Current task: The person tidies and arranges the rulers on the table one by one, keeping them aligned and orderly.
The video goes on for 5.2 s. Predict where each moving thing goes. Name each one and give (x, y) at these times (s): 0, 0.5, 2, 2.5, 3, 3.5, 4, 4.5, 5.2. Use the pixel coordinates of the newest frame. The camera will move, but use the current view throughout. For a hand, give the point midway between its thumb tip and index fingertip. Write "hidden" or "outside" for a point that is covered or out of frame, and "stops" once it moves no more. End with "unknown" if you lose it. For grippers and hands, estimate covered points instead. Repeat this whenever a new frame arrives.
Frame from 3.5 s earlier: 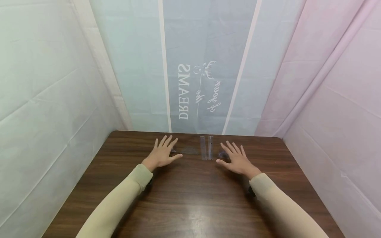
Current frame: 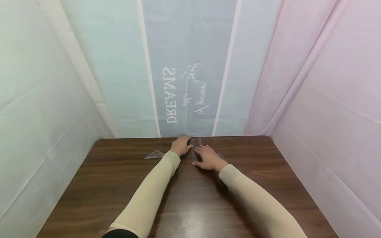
clear plastic ruler: (194, 151) (194, 151) (194, 151) (194, 151) (193, 151) (192, 151) (190, 153) (187, 158) (181, 165)
left hand: (194, 142) (195, 142) (194, 142) (194, 142) (193, 140) (191, 137) (189, 138) (183, 143) (180, 149)

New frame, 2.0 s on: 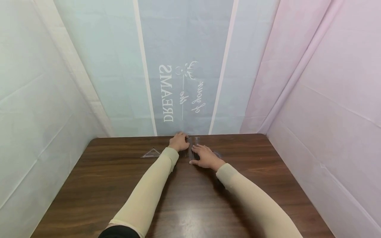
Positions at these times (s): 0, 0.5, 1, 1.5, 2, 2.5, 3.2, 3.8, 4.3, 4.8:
clear plastic ruler: (191, 149) (191, 150) (190, 150) (189, 149) (187, 151) (184, 157) (178, 164) (173, 172) (166, 177) (159, 185)
left hand: (191, 141) (190, 140) (189, 139) (188, 136) (186, 137) (180, 142) (177, 148) (173, 157) (165, 165) (158, 173)

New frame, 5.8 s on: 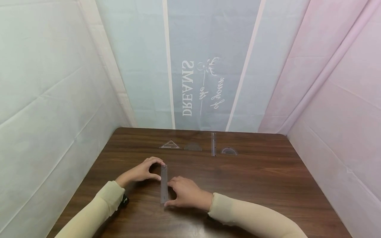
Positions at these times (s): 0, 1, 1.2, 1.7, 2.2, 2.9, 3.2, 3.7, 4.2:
clear plastic ruler: (164, 184) (160, 187) (159, 188) (159, 187) (156, 184) (156, 188) (155, 190) (158, 192) (161, 190)
left hand: (164, 174) (159, 177) (158, 177) (157, 177) (155, 176) (155, 176) (155, 176) (155, 176) (159, 167)
right hand: (167, 198) (159, 204) (159, 205) (157, 205) (156, 203) (156, 204) (156, 204) (156, 204) (161, 204)

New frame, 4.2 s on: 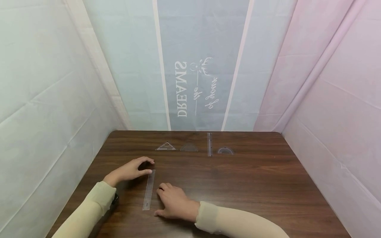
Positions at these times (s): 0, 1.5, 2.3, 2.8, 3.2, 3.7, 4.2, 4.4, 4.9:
left hand: (154, 169) (198, 144) (209, 144) (208, 142) (208, 139) stops
right hand: (158, 206) (209, 159) (213, 153) stops

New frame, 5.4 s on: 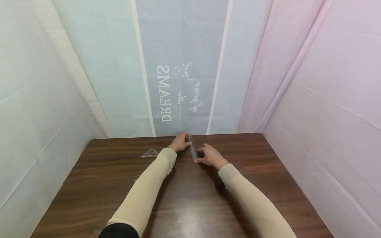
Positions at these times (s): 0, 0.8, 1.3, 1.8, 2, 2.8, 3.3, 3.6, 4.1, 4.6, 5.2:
bluish transparent ruler: (193, 148) (193, 146) (190, 147) (186, 152) (184, 154) (177, 163) (170, 169) (167, 174) (162, 184) (155, 192) (149, 197)
left hand: (193, 140) (193, 135) (188, 134) (186, 139) (184, 141) (176, 152) (169, 158) (166, 164) (161, 174) (155, 182) (151, 185)
right hand: (198, 157) (199, 156) (196, 155) (192, 162) (190, 165) (183, 175) (177, 183) (174, 188) (168, 199) (161, 208) (154, 213)

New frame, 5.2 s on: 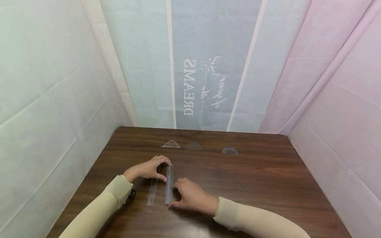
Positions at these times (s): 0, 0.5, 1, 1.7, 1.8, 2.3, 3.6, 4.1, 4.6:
left hand: (171, 175) (170, 176) (168, 176) (168, 176) (168, 176) (168, 176) (169, 174) (171, 168) (176, 160)
right hand: (173, 200) (171, 201) (169, 201) (170, 203) (170, 203) (170, 203) (170, 203) (172, 199) (179, 185)

